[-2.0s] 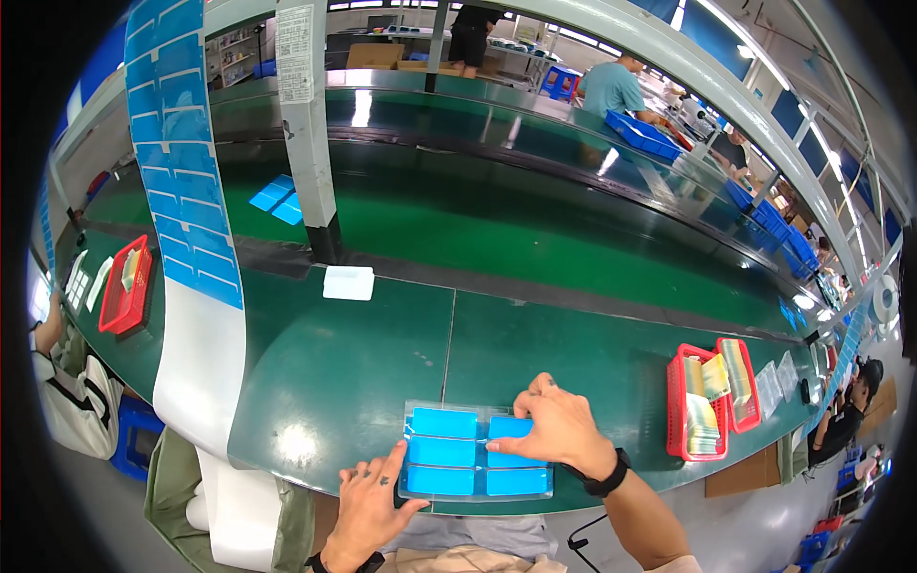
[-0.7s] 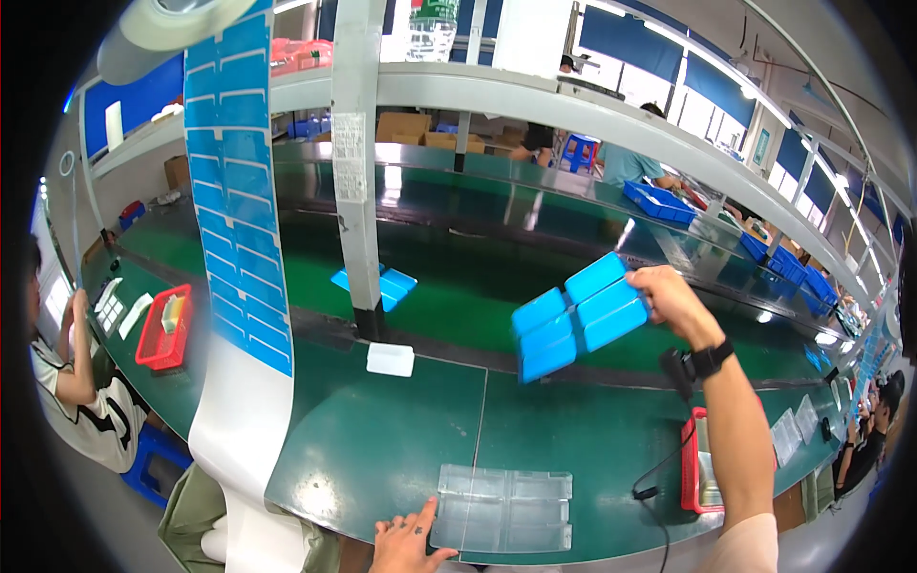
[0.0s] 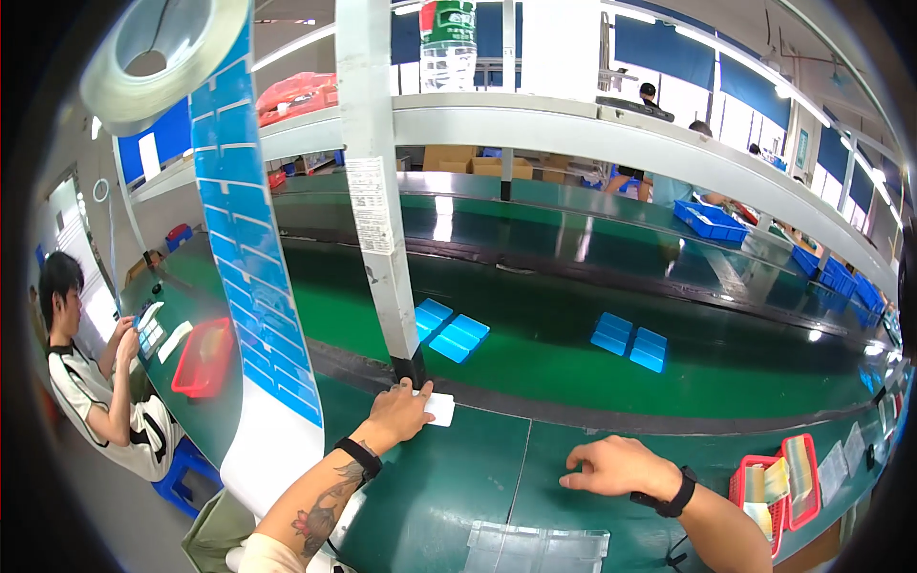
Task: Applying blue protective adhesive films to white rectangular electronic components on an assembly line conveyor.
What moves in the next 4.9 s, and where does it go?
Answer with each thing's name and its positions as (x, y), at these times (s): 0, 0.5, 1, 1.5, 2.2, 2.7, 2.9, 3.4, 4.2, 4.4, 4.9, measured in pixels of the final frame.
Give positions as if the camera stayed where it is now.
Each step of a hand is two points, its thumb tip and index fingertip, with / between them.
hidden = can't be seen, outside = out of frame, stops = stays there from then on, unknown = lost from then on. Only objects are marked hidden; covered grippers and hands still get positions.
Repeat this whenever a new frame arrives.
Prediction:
white rectangular component: (438, 410) (436, 409) (435, 412) (430, 415) hidden hidden hidden hidden outside outside outside
white rectangular component: hidden hidden hidden hidden (418, 408) (418, 415) (415, 416) (396, 468) outside outside outside
left hand: (433, 417)/(430, 388) (429, 421)/(430, 396) (427, 427)/(431, 403) (423, 432)/(423, 415) outside outside outside outside outside outside outside
right hand: (567, 481)/(576, 468) (546, 482)/(557, 472) (540, 485)/(551, 473) (532, 484)/(544, 475) (434, 420)/(436, 393) (433, 429)/(434, 403) (431, 429)/(436, 409) (419, 473)/(432, 462) outside outside outside

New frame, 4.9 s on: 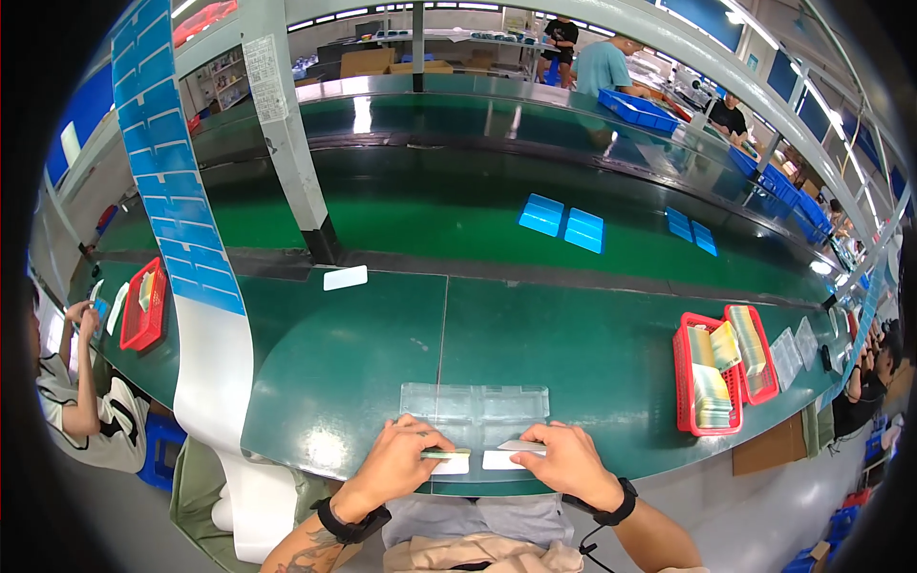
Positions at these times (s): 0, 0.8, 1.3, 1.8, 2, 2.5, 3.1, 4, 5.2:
white rectangular component: (446, 454) (430, 407) (450, 418) (454, 405) (441, 402) stops
white rectangular component: (521, 447) (525, 424) (499, 416) (499, 401) (511, 403) stops
left hand: (444, 462)/(451, 449) (419, 410)/(425, 418) (431, 420)/(445, 413) (446, 406)/(456, 388) (446, 429)/(449, 401) (451, 465)/(446, 421) (459, 484)/(454, 439) (459, 518)/(449, 476) (472, 467)/(456, 414)
right hand: (518, 456)/(523, 443) (531, 412)/(531, 426) (516, 420)/(514, 415) (510, 405)/(509, 382) (506, 436)/(509, 399) (506, 474)/(520, 429) (502, 486)/(517, 444) (499, 518)/(512, 481) (511, 473)/(520, 444)

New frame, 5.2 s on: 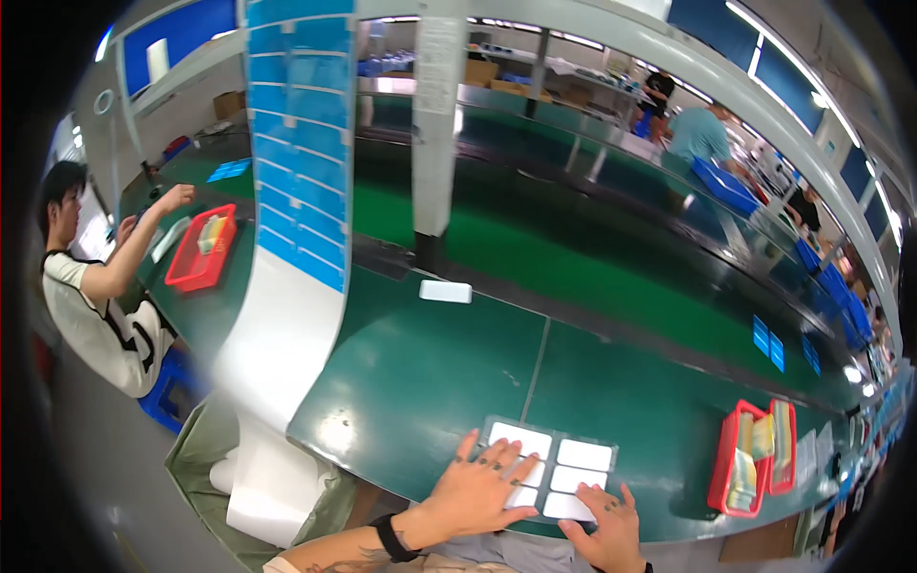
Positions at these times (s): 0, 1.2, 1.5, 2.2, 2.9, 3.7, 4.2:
blue protective film sheet: hidden (295, 476) (291, 505) (680, 559) (494, 562) (554, 480) (552, 480)
long backing strip with blue films: (301, 251) (275, 307) (238, 335) (324, 265) stops
left hand: (538, 508)/(537, 456) (300, 543)/(294, 528) outside/(307, 555) (239, 517)/(234, 500) (480, 524)/(504, 518) (478, 444)/(481, 436) (483, 444)/(485, 439)
right hand: (568, 520)/(584, 495) (303, 569)/(296, 540) (292, 570)/(302, 567) (708, 570)/(704, 556) outside (617, 495)/(610, 487) (617, 493)/(612, 485)

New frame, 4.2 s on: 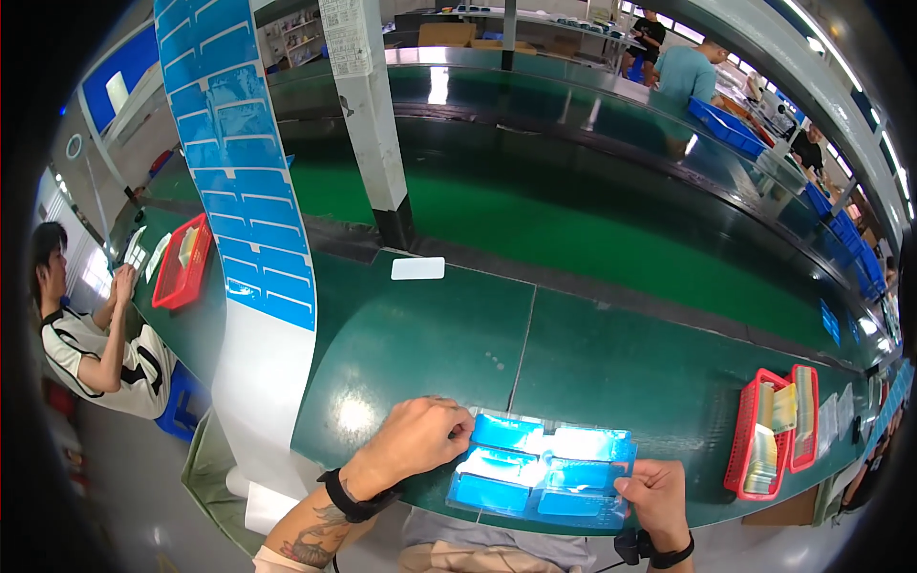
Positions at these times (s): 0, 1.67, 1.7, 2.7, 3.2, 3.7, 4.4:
blue protective film sheet: (542, 470) (511, 454) (512, 455) (519, 453) (520, 447) (529, 425) (586, 426)
left hand: (463, 433)/(465, 428) (443, 489)/(443, 486) (443, 488)/(443, 486) (475, 481)/(492, 463) (487, 481)/(500, 458) (469, 511)/(460, 456) (479, 508)/(452, 438)
right hand: (617, 480)/(611, 471) (622, 457)/(621, 456) (623, 462)/(622, 461) (593, 497)/(585, 471) (580, 493)/(577, 471) (599, 475)/(606, 483) (640, 467)/(654, 500)

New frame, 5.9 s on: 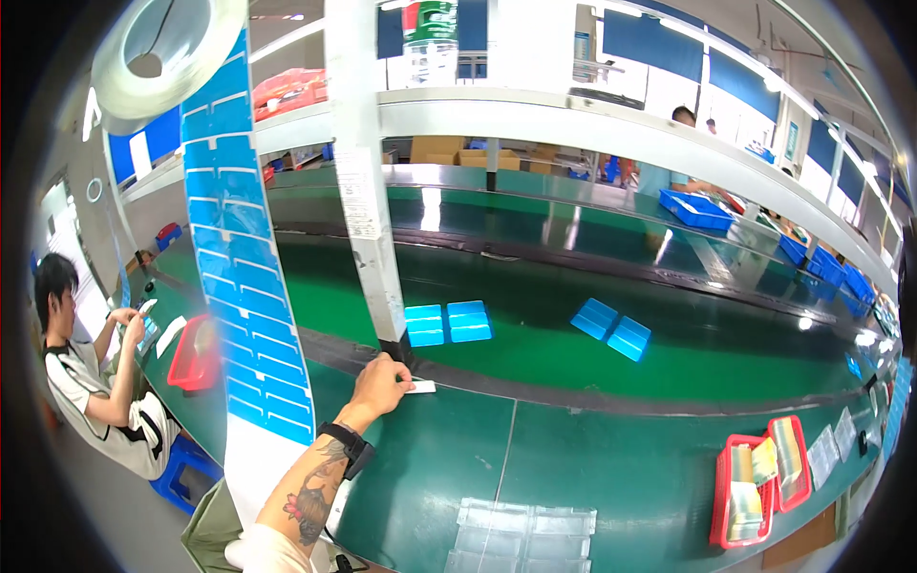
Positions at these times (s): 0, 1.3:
white rectangular component: (420, 387) (396, 381)
left hand: (412, 388)/(405, 384) (378, 371)/(378, 369)
right hand: outside (762, 472)/(775, 452)

